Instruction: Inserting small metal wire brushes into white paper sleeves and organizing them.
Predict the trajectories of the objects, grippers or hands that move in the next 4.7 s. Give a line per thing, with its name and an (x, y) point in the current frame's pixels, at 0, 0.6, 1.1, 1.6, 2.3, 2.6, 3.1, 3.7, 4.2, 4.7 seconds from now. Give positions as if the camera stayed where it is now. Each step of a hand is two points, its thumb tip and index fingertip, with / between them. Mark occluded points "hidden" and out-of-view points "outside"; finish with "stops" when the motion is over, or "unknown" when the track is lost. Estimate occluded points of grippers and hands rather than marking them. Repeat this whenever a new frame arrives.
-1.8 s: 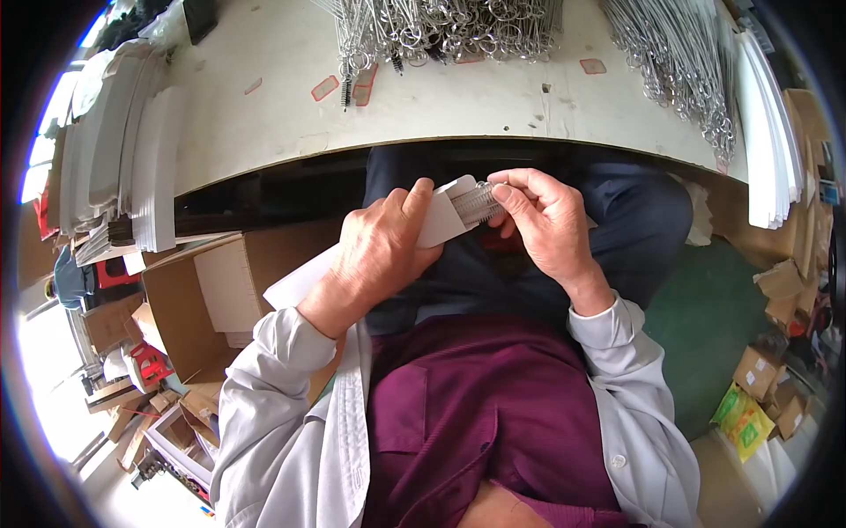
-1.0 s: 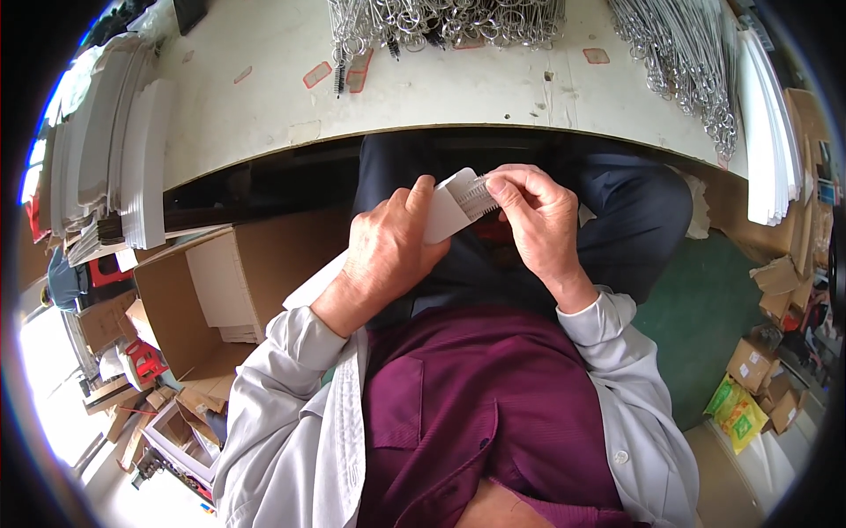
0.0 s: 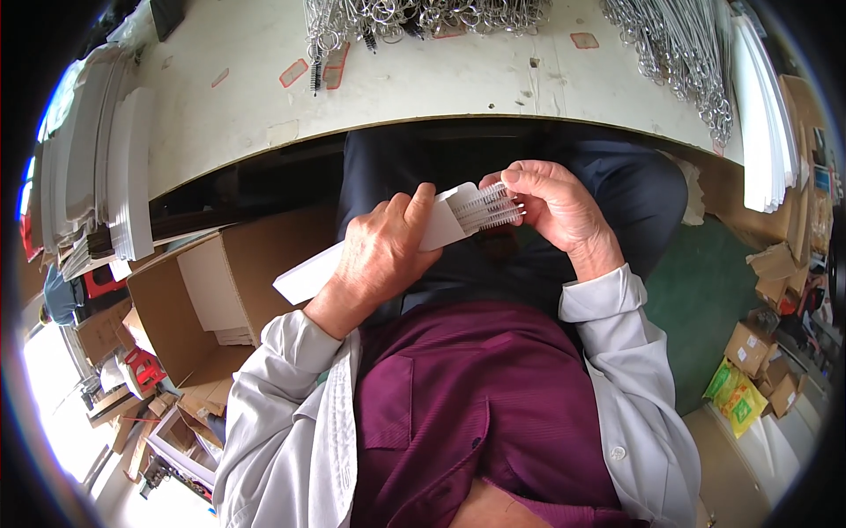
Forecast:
long white paper sleeve box: (377, 242) (376, 248) (392, 244) (445, 222) (446, 216) (447, 219) (448, 224) (456, 223) (454, 220) (456, 210)
bunch of small wire brushes: (489, 207) (483, 212) (468, 198) hidden hidden hidden hidden hidden hidden hidden
left hand: (431, 237)/(428, 185) (428, 239)/(428, 189) (435, 233)/(427, 187) (442, 237)/(434, 186) (466, 232)/(451, 173) (462, 236)/(457, 184) (461, 229)/(445, 182) (463, 236)/(451, 191) (462, 235)/(446, 189) (461, 236)/(437, 186)
right hand: (512, 167)/(509, 187) (486, 193)/(510, 199) (478, 200)/(478, 200) (464, 202)/(472, 191) (474, 206)/(475, 175) (474, 203)/(472, 194) (454, 205)/(462, 204) (470, 197)/(476, 209) (451, 225)/(457, 183) (462, 205)/(459, 168)

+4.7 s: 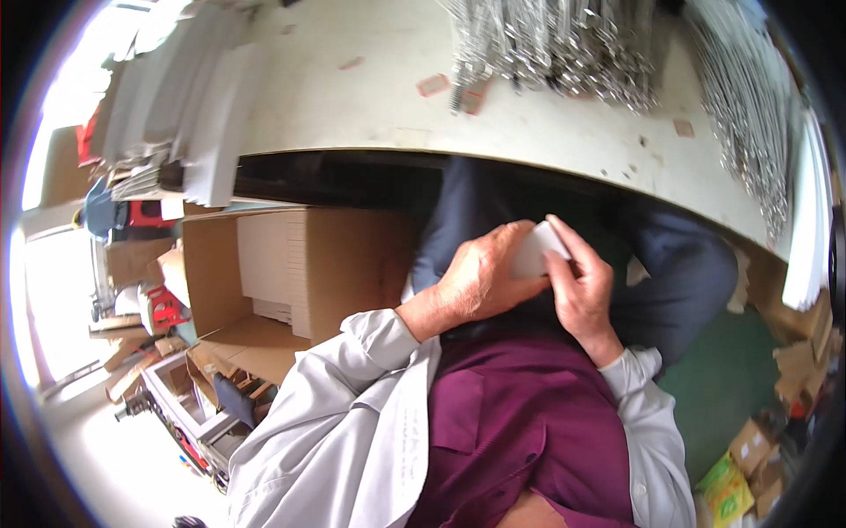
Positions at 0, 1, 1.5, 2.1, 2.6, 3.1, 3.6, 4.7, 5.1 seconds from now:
long white paper sleeve box: (533, 252) (233, 122) (234, 115) (234, 115) (234, 115) hidden hidden hidden hidden
long white paper sleeve box: hidden hidden hidden hidden hidden (816, 213) (816, 213) (821, 208) (572, 147)
left hand: (541, 278)/(530, 227) (249, 102)/(233, 87) (175, 222)/(201, 212) (176, 193)/(197, 171) (192, 181)/(210, 166) (310, 112)/(298, 90) (389, 92)/(373, 77) (402, 95)/(394, 77) (598, 227)/(644, 161)
right hand: (550, 250)/(555, 216) (605, 149)/(603, 143) (608, 148)/(606, 139) (609, 147)/(607, 139) (612, 156)/(611, 149) (737, 190)/(745, 184) (781, 263)/(806, 252) (805, 258)/(827, 257) (671, 233)/(685, 183)

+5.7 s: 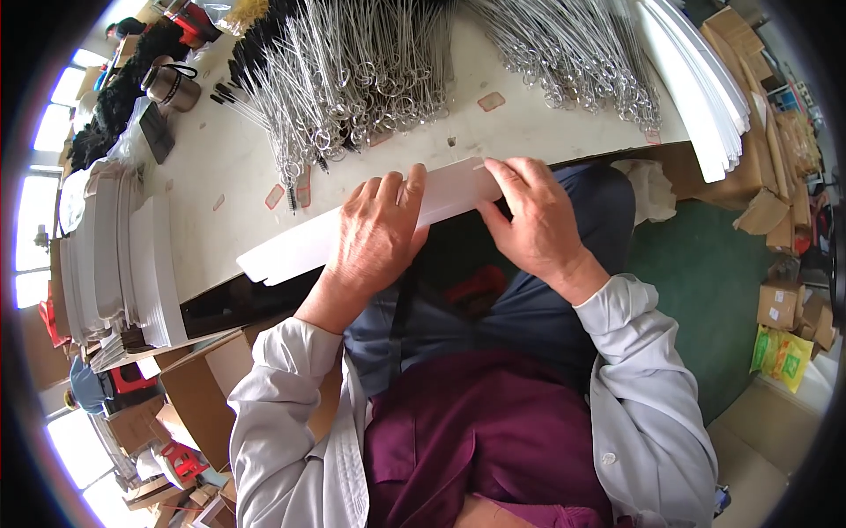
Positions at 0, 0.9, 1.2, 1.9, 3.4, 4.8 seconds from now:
long white paper sleeve box: (374, 220) (360, 242) (365, 244) (370, 246) (376, 181) (397, 218)
left hand: (415, 226)/(418, 165) (412, 239)/(410, 182) (413, 245)/(410, 190) (425, 246)/(421, 193) (376, 209)/(357, 159) (320, 275)/(316, 232)
right hand: (487, 201)/(491, 161) (464, 204)/(463, 201) (473, 198)/(458, 213) (453, 237)/(434, 188) (447, 181)/(422, 140) (505, 181)/(482, 151)

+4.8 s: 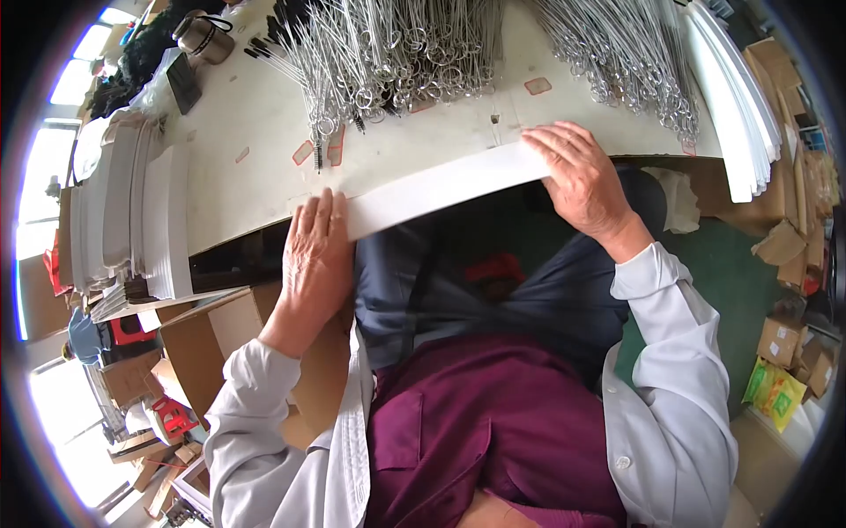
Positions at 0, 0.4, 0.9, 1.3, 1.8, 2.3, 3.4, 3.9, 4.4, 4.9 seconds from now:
long white paper sleeve box: (430, 189) (434, 214) (444, 235) (447, 246) (449, 253) (450, 261) (449, 263) (444, 261) (324, 242) (228, 193)
left hand: (342, 238)/(345, 192) (438, 246)/(420, 197) (452, 266)/(438, 207) (460, 270)/(453, 216) (464, 270)/(454, 233) (472, 271)/(446, 226) (469, 274)/(451, 238) (461, 270)/(448, 238) (335, 254)/(314, 225) (235, 152)/(212, 142)
right hand: (544, 167)/(526, 133) (484, 212)/(484, 171) (473, 233)/(469, 227) (462, 255)/(462, 255) (466, 254)/(472, 217) (465, 252)/(461, 238) (459, 262)/(458, 241) (453, 269)/(452, 234) (488, 186)/(489, 167) (659, 104)/(672, 92)

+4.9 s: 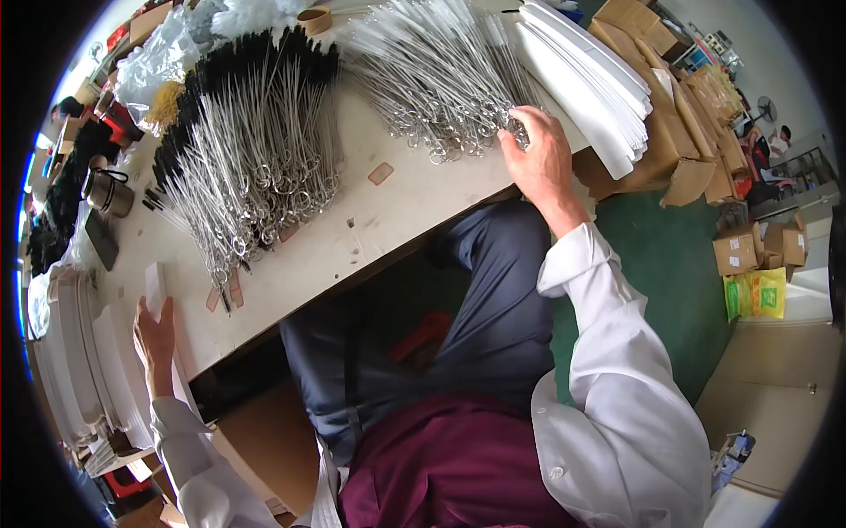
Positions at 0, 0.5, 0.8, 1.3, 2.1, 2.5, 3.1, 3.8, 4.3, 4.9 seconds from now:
bunch of white-bristled wire brushes: (486, 82) (496, 71) (491, 61) (429, 109) (407, 125) (400, 124) (394, 136) (411, 144) (412, 146) (398, 151)
left hand: (161, 304)/(140, 297) (251, 318)/(232, 289) (301, 312)/(289, 290) (400, 237)/(391, 228) (407, 200)/(410, 209) (390, 205)/(395, 215) (387, 226)/(385, 233) (394, 241)/(393, 243) (387, 231)/(391, 238) (376, 236)/(390, 243)
right hand: (503, 131)/(512, 112) (507, 107)/(516, 102) (511, 102)/(518, 100) (445, 187)/(454, 180) (426, 181)/(414, 191) (413, 179)/(408, 191) (403, 160)/(408, 165) (393, 162)/(420, 182) (405, 149)/(420, 160) (407, 173)/(400, 195)

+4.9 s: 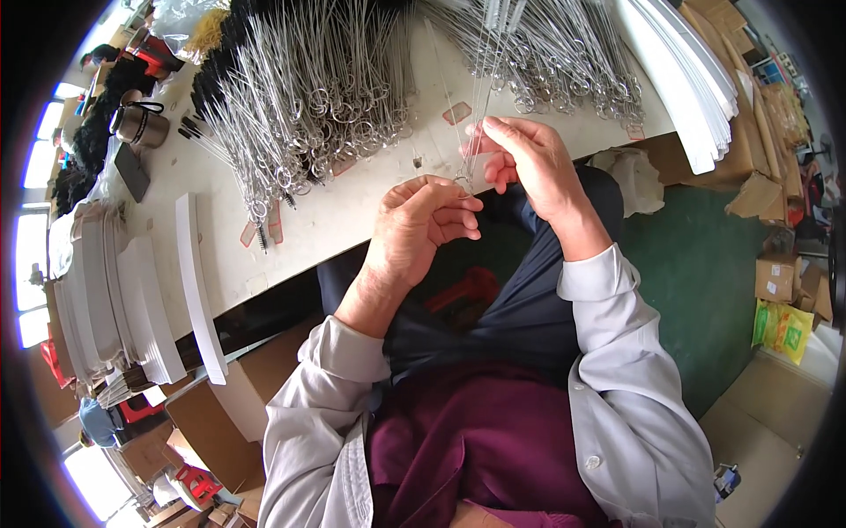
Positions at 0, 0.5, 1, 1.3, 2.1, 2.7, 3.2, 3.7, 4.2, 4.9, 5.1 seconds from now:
bunch of white-bristled wire brushes: (484, 92) (508, 100) (488, 104) (486, 103) (493, 109) (493, 108) (496, 110) (510, 120) (511, 105) (503, 130) (530, 148)
left hand: (446, 182)/(460, 192) (441, 185)/(458, 195) (451, 193)/(465, 203) (454, 189)/(462, 201) (467, 182)/(468, 189) (470, 181)/(470, 189) (476, 190)/(473, 187) (481, 205)/(485, 187) (462, 225)/(468, 216) (425, 240)/(444, 259) (434, 237)/(455, 250)
right hand: (490, 118)/(477, 140) (476, 139)/(477, 154) (471, 151)/(465, 147) (463, 172)/(467, 175) (478, 193)/(486, 200) (492, 183)/(494, 190) (496, 181)/(492, 179) (504, 149)/(488, 165) (505, 145)/(471, 144) (494, 160)/(457, 154) (523, 157)/(486, 147)

